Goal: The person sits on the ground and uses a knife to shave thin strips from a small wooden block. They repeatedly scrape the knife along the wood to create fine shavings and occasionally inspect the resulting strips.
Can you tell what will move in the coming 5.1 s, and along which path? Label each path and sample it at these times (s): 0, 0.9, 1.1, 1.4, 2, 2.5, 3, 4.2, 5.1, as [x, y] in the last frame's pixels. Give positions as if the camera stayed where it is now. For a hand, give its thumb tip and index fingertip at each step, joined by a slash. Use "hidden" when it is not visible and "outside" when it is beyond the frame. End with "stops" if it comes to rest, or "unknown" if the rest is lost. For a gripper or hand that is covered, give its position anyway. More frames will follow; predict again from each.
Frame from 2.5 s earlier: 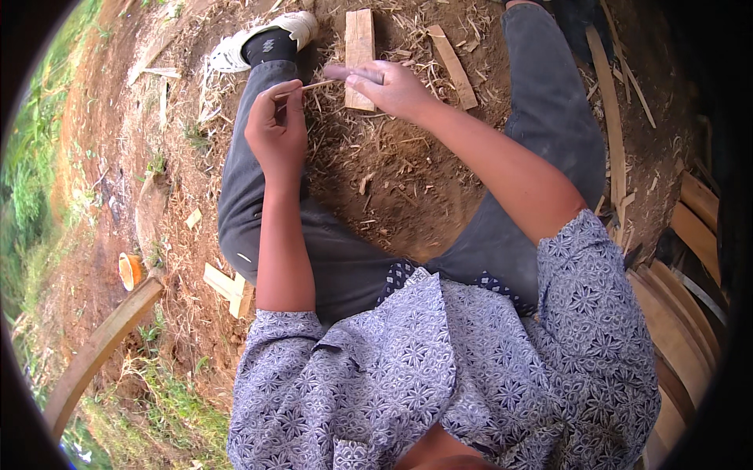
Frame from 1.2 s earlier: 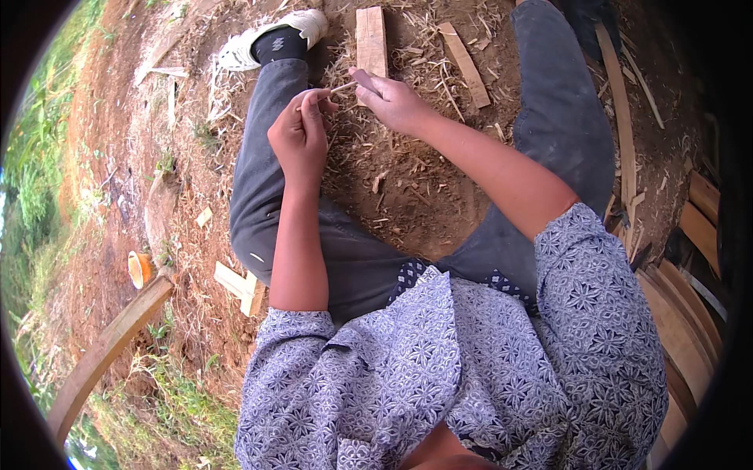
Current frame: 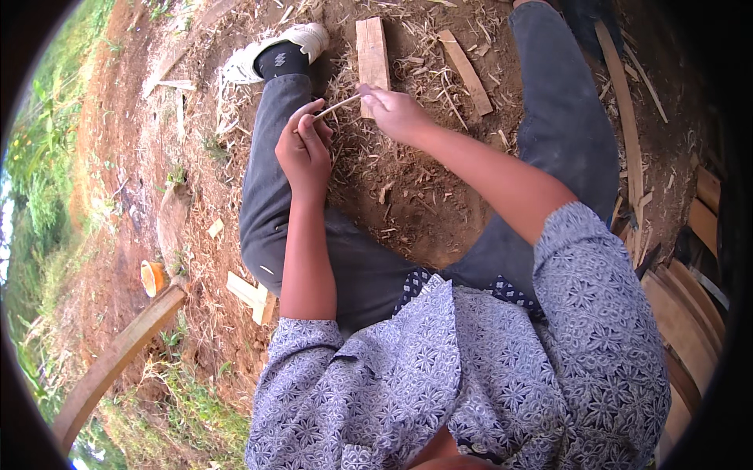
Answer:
folded piece of sandpaper: [368, 93] [326, 109] [338, 103] [327, 108] [370, 98] [364, 94] [368, 92] [324, 115] [368, 98]
left hand: [302, 114]/[317, 108] [303, 119]/[321, 124] [297, 120]/[316, 125] [297, 120]/[318, 128] [295, 117]/[321, 131] [286, 120]/[312, 124] [306, 117]/[320, 117] [303, 123]/[319, 127] [301, 129]/[320, 134]
right hand: [348, 103]/[340, 93] [345, 109]/[335, 97] [345, 110]/[334, 97] [339, 117]/[328, 101] [361, 104]/[353, 92] [357, 108]/[348, 94] [367, 110]/[349, 92] [355, 114]/[329, 96] [365, 110]/[345, 94]

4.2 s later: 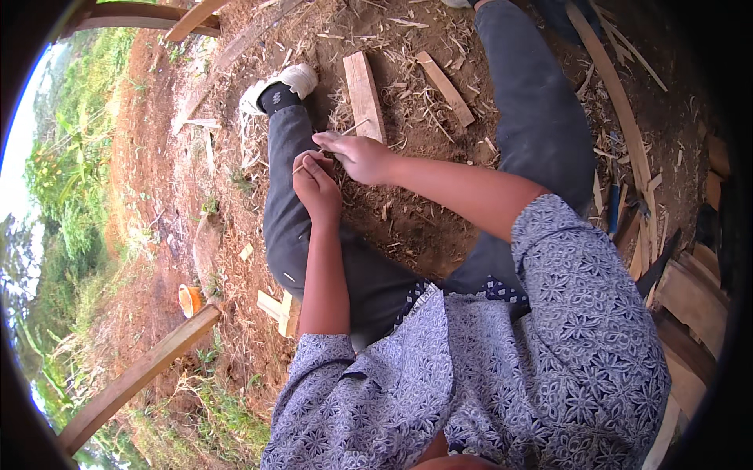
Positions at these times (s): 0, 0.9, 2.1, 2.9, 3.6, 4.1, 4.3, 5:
thin wooden stick: [331, 145] [328, 148] [350, 161] [364, 153] [359, 156] [364, 158] stops
folded piece of sandpaper: [328, 143] [367, 123] [383, 105] [390, 96] [387, 95] [387, 92] [386, 93] [387, 99]
left hand: [306, 153]/[321, 155] [305, 158]/[322, 161] [341, 182]/[346, 177] [360, 181]/[361, 171] [360, 172]/[361, 180] [364, 176]/[366, 189] stops
right hand: [355, 140]/[332, 126] [365, 135]/[347, 122] [375, 112]/[379, 103] [384, 103]/[380, 90] [382, 100]/[386, 92] stops

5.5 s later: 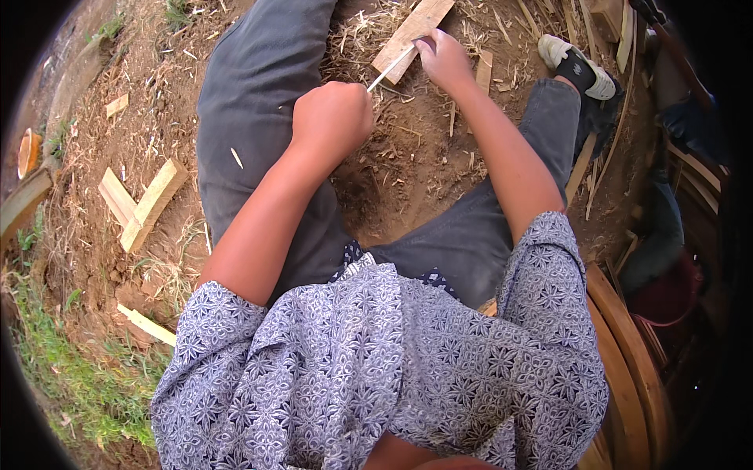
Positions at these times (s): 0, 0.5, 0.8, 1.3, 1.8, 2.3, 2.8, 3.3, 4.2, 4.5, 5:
folded piece of sandpaper: [425, 42] [417, 54] [423, 45] [423, 43] [427, 45] [415, 51] [407, 57] [408, 56] [393, 75] [432, 47] [392, 71]
right hand: [417, 41]/[423, 38] [414, 52]/[410, 49] [418, 46]/[417, 43] [415, 47]/[416, 41] [417, 43]/[424, 38] [408, 47]/[414, 42] [399, 50]/[406, 46] [400, 51]/[405, 44] [391, 72]/[391, 64] [428, 49]/[423, 34] [406, 81]/[388, 50]

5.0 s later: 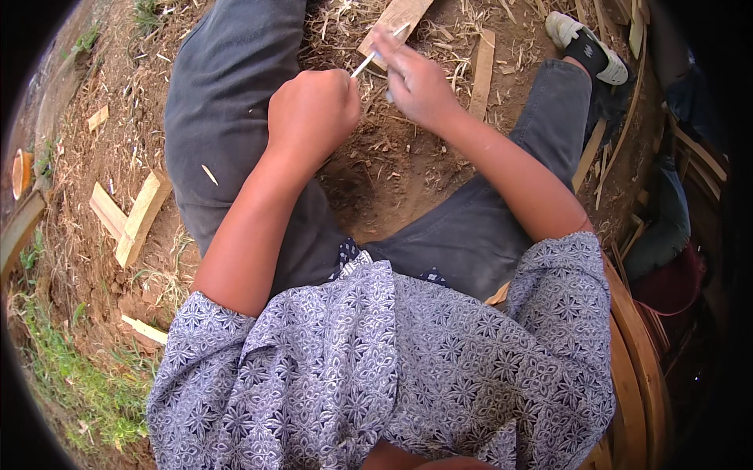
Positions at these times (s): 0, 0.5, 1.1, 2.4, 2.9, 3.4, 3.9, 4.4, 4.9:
folded piece of sandpaper: [384, 55] [404, 40] [384, 52] [430, 27] [413, 34] [369, 70] [381, 53] [407, 36] [405, 42]
right hand: [400, 65]/[378, 33] [403, 60]/[379, 29] [397, 62]/[373, 31] [428, 29]/[419, 7] [413, 47]/[399, 17] [386, 69]/[360, 43] [399, 69]/[372, 38] [411, 55]/[387, 24] [396, 59]/[375, 31]

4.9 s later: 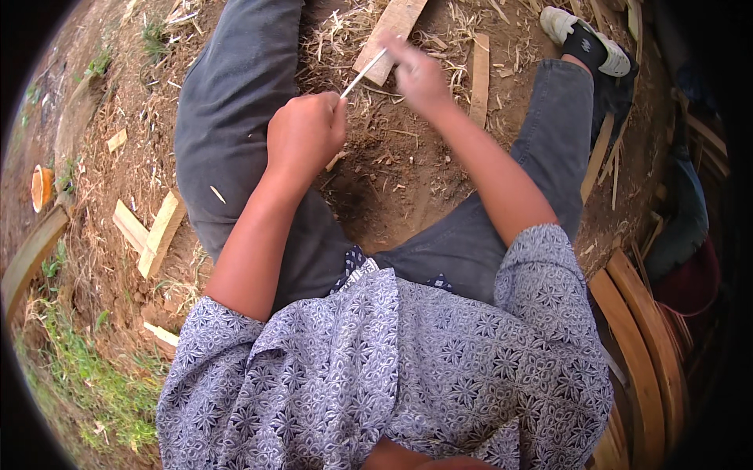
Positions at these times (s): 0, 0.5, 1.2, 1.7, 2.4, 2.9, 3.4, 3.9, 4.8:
folded piece of sandpaper: [394, 56] [354, 93] [392, 53] [397, 44] [349, 93] [370, 72] [396, 51] [401, 47] [391, 54]
right hand: [388, 74]/[363, 49] [376, 88]/[345, 65] [397, 67]/[372, 41] [392, 66]/[368, 42] [379, 88]/[348, 61] [386, 78]/[359, 54] [405, 68]/[377, 39] [396, 64]/[373, 39] [399, 68]/[372, 42]

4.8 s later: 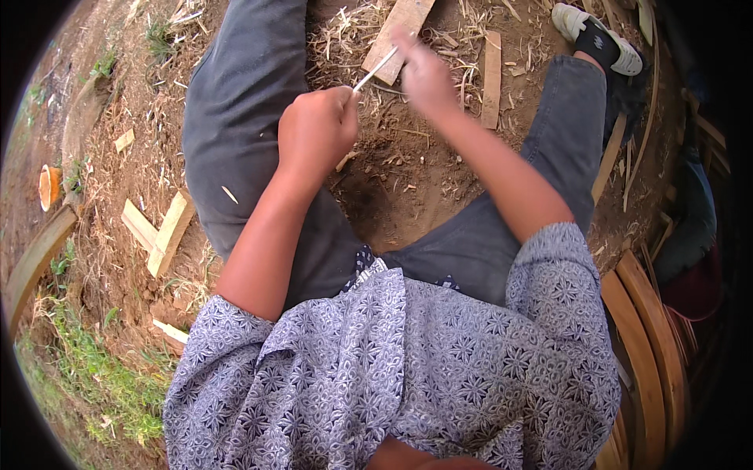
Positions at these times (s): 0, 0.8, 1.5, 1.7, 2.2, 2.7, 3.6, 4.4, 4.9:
thin wooden stick: [362, 81] [360, 80] [358, 86] [366, 75] [365, 76] [362, 73] [364, 68] stops
folded piece of sandpaper: [404, 52] [406, 45] [368, 88] [361, 93] [410, 43] [426, 43] [410, 35] [412, 37] [354, 92]
left hand: [354, 98]/[345, 108] [353, 98]/[342, 110] [354, 98]/[341, 115] [354, 97]/[342, 113] [354, 91]/[347, 101] [351, 89]/[342, 92] [348, 86]/[349, 96] stops
right hand: [412, 66]/[385, 39] [413, 63]/[387, 38] [392, 86]/[362, 63] [391, 87]/[363, 63] [418, 55]/[398, 24] [420, 42]/[409, 20] [413, 51]/[391, 22] [409, 44]/[401, 21] [381, 78]/[367, 54]

